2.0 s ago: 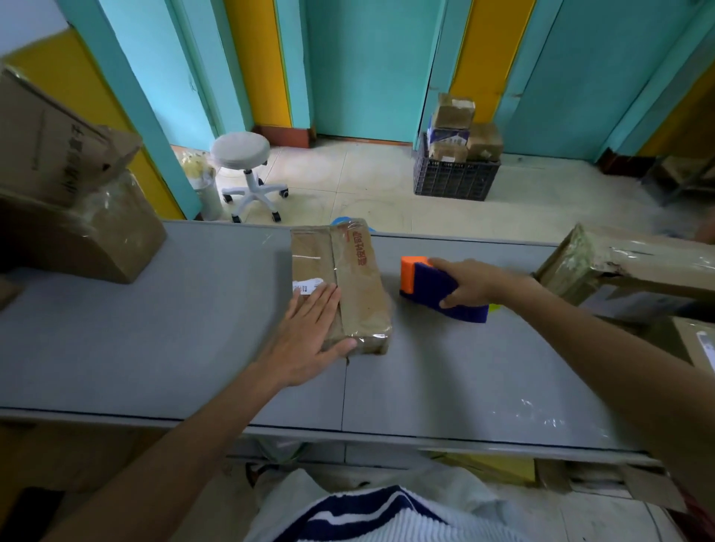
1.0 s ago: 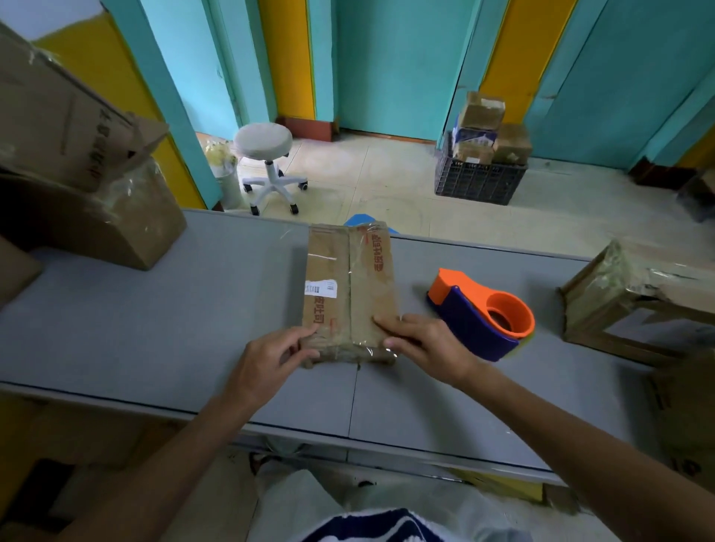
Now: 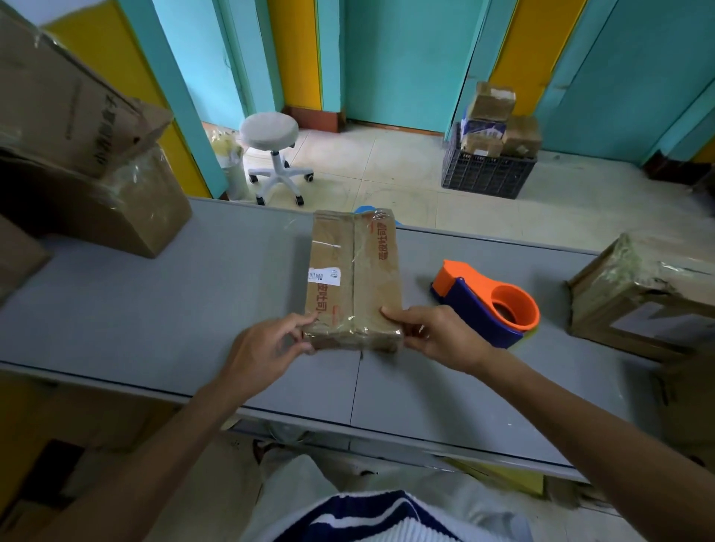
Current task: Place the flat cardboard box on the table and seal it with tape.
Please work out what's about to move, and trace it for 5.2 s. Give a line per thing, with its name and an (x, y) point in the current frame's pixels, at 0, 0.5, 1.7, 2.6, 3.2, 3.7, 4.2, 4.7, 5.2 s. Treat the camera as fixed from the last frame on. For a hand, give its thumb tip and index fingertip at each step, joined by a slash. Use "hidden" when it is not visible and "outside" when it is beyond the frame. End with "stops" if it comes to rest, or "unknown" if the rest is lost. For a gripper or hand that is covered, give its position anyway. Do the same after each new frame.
flat cardboard box with red print and white label: (354, 278) (351, 276) (314, 261) (335, 259) (322, 252) stops
blue and orange tape dispenser: (486, 303) (486, 303) (468, 298) (419, 319) (383, 306) (363, 297) (379, 294) (400, 346) (385, 348)
left hand: (311, 345)/(319, 313) (334, 324)/(310, 315) (245, 317)/(272, 275) (334, 302)/(344, 262) (320, 295)/(333, 290) (305, 288)/(319, 286) (293, 285)/(297, 289) (266, 299)/(268, 307) (259, 296)/(261, 308)
right hand: (398, 342)/(382, 305) (381, 332)/(384, 307) (463, 316)/(471, 258) (430, 341)/(392, 283) (398, 324)/(360, 286) (376, 321)/(332, 268) (397, 321)/(350, 260) (424, 368)/(374, 334) (423, 375)/(370, 339)

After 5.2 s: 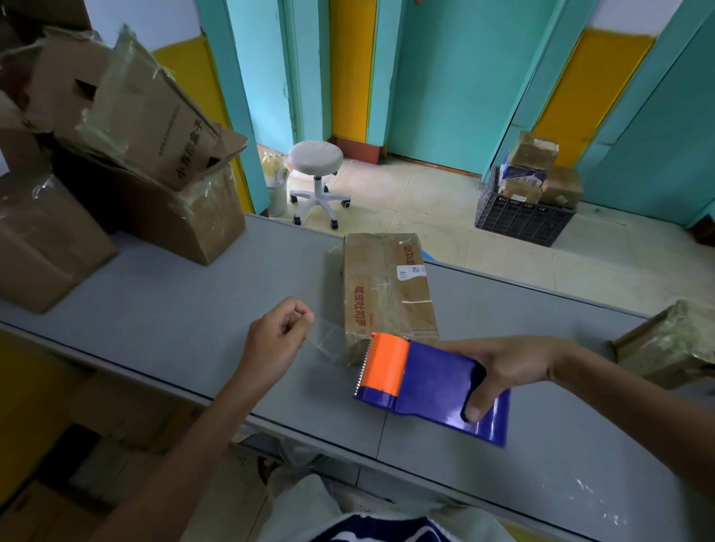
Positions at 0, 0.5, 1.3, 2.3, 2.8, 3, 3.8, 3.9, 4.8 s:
flat cardboard box with red print and white label: (387, 292) (387, 292) (387, 292) (401, 280) (410, 280) (412, 278) (413, 291) (411, 290) (403, 299)
blue and orange tape dispenser: (433, 387) (456, 350) (484, 342) (518, 346) (536, 361) (501, 356) (496, 310) (491, 310) (496, 353)
left hand: (308, 316)/(310, 328) (320, 311)/(315, 318) (338, 334)/(333, 343) (400, 322)/(391, 289) (401, 320)/(392, 292) (402, 321)/(393, 288) (404, 326)/(400, 295) (398, 323)/(401, 292) (345, 338)/(353, 321)
right hand: (468, 419)/(416, 375) (463, 366)/(427, 345) (478, 358)/(448, 338) (514, 361)/(475, 336) (524, 375)/(497, 345) (483, 365)/(467, 342) (469, 313)/(474, 289) (465, 319)/(470, 281) (429, 356)/(416, 328)

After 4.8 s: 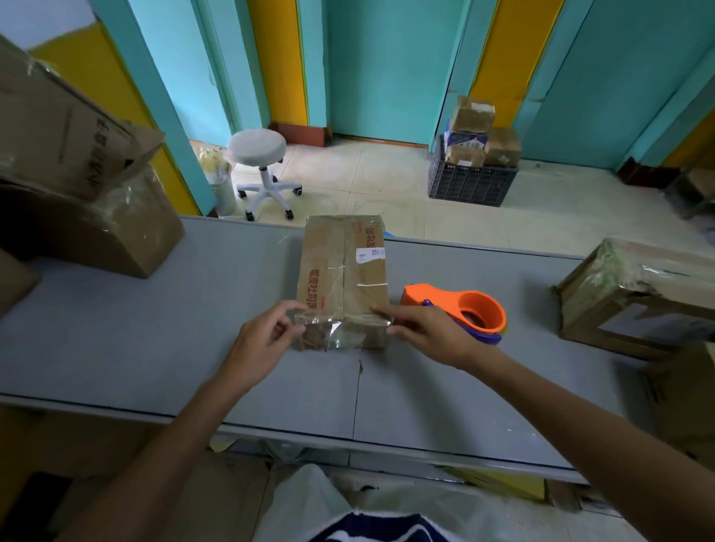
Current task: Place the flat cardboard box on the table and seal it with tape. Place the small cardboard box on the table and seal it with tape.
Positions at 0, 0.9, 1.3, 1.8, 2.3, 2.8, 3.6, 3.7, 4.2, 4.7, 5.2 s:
flat cardboard box with red print and white label: (344, 279) (340, 278) (335, 268) (321, 272) (302, 285) (258, 268) (662, 404) (663, 427) outside (637, 412) (637, 412)
small cardboard box with black print: (58, 129) (58, 129) (58, 129) (58, 129) (58, 129) (58, 129) (58, 129) (58, 129) (58, 129) (58, 129) outside
left hand: (302, 328)/(308, 310) (309, 331)/(299, 316) (327, 319)/(295, 307) (325, 345)/(289, 303) (259, 324)/(245, 286) (214, 294)/(210, 270) (556, 424)/(581, 374) (562, 435)/(583, 391) (631, 489)/(625, 426) (327, 322)/(306, 285) outside
right hand: (387, 330)/(372, 305) (378, 331)/(370, 306) (345, 323)/(377, 301) (331, 332)/(365, 308) (368, 257)/(404, 226) (327, 253)/(354, 241) (659, 321)/(694, 292) (651, 352)/(684, 324) (643, 364)/(639, 340) (360, 243)/(362, 194) outside

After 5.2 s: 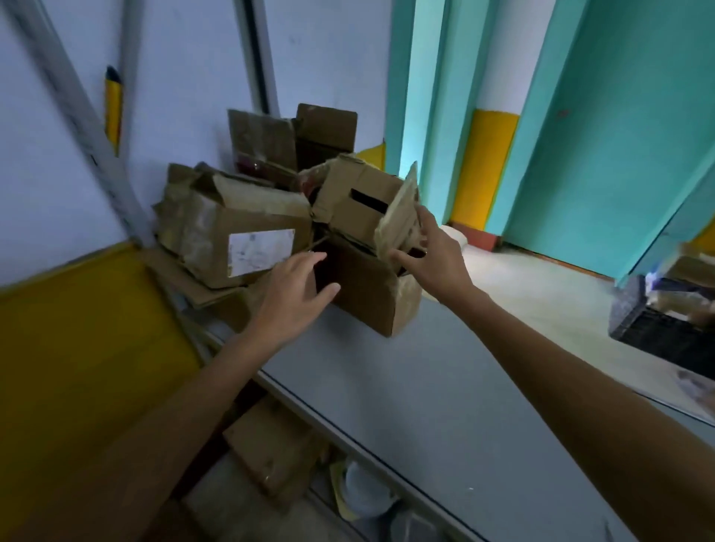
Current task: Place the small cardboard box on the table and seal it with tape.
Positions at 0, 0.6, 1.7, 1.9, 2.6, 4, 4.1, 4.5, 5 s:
blue and orange tape dispenser: outside outside outside outside outside (693, 366) (684, 351) (670, 341) (639, 343)
small cardboard box with black print: (366, 212) (377, 202) (569, 438) (565, 431) (619, 443) (612, 448) stops
left hand: (336, 280)/(327, 246) (340, 251)/(331, 224) (566, 418)/(548, 376) (597, 455)/(553, 393) (630, 494)/(578, 386) (576, 321)/(593, 318) (570, 317)/(581, 313) (572, 334)/(581, 327) (539, 327)/(551, 332)
right hand: (384, 252)/(412, 201) (435, 200)/(419, 185) (632, 431)/(639, 366) (607, 428)/(597, 395) outside outside/(646, 335) (714, 382)/(635, 324) (685, 371)/(629, 320) (667, 365)/(610, 330)

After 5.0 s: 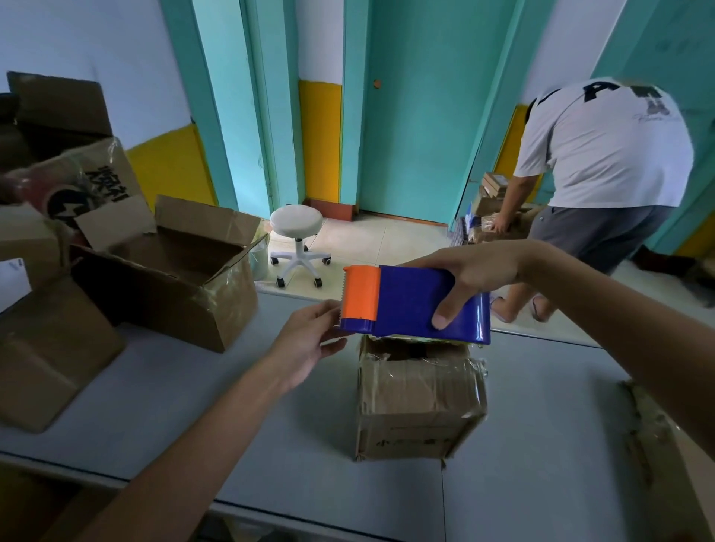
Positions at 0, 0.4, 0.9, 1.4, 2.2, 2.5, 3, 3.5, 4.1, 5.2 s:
blue and orange tape dispenser: (414, 303) (428, 321) (422, 279) (409, 305) (318, 274) (298, 273) (321, 266) (330, 258) (347, 277) (457, 306)
left hand: (344, 306)/(354, 308) (323, 319)/(332, 327) (300, 284)/(309, 281) (300, 304)/(301, 312) (355, 325)/(341, 299) (280, 285)/(349, 272) (307, 274)/(343, 270) (382, 305)/(331, 266) (404, 320)/(355, 276) (364, 291)/(371, 287)
right hand: (433, 319)/(396, 294) (461, 337)/(416, 315) (474, 301)/(421, 271) (448, 320)/(412, 296) (372, 284)/(348, 265) (359, 285)/(331, 267) (367, 280)/(340, 266) (377, 275)/(354, 260) (384, 298)/(354, 279) (482, 314)/(442, 307)

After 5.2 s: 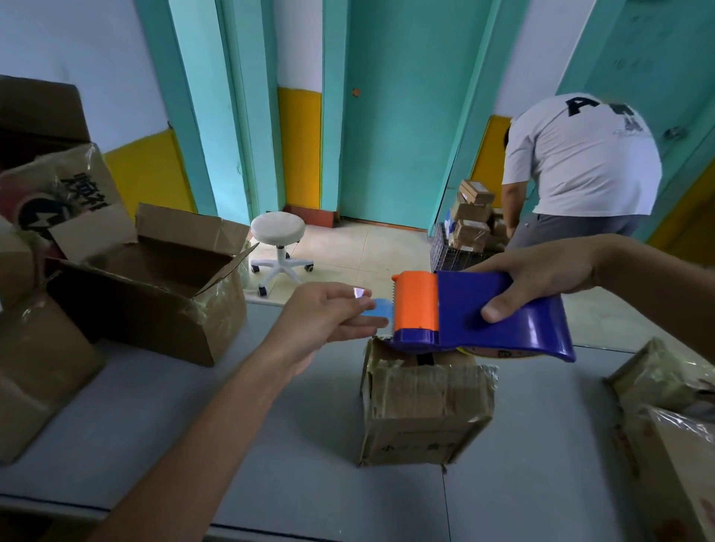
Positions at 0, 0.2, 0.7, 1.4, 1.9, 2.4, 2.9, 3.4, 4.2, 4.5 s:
blue and orange tape dispenser: (480, 314) (499, 313) (472, 346) (452, 356) (449, 358) (451, 358) (457, 359) (490, 348) (597, 375) (571, 389)
small cardboard box with black print: (425, 402) (425, 402) (425, 402) (425, 402) (417, 409) (429, 411) (438, 412) (437, 404) (446, 392) (469, 393)
left hand: (369, 300)/(376, 295) (376, 304)/(385, 301) (366, 338)/(359, 330) (336, 361)/(342, 362) (381, 421)/(365, 320) (408, 428)/(403, 326) (405, 430)/(396, 333) (401, 430)/(402, 336) (399, 431)/(396, 334) (464, 434)/(461, 320)
right hand: (498, 320)/(446, 313) (517, 323)/(463, 313) (464, 359)/(449, 345) (434, 363)/(434, 352) (426, 350)/(432, 348) (448, 368)/(425, 360) (449, 367)/(401, 341) (498, 361)/(440, 337) (606, 396)/(534, 355) (565, 411)/(511, 370)

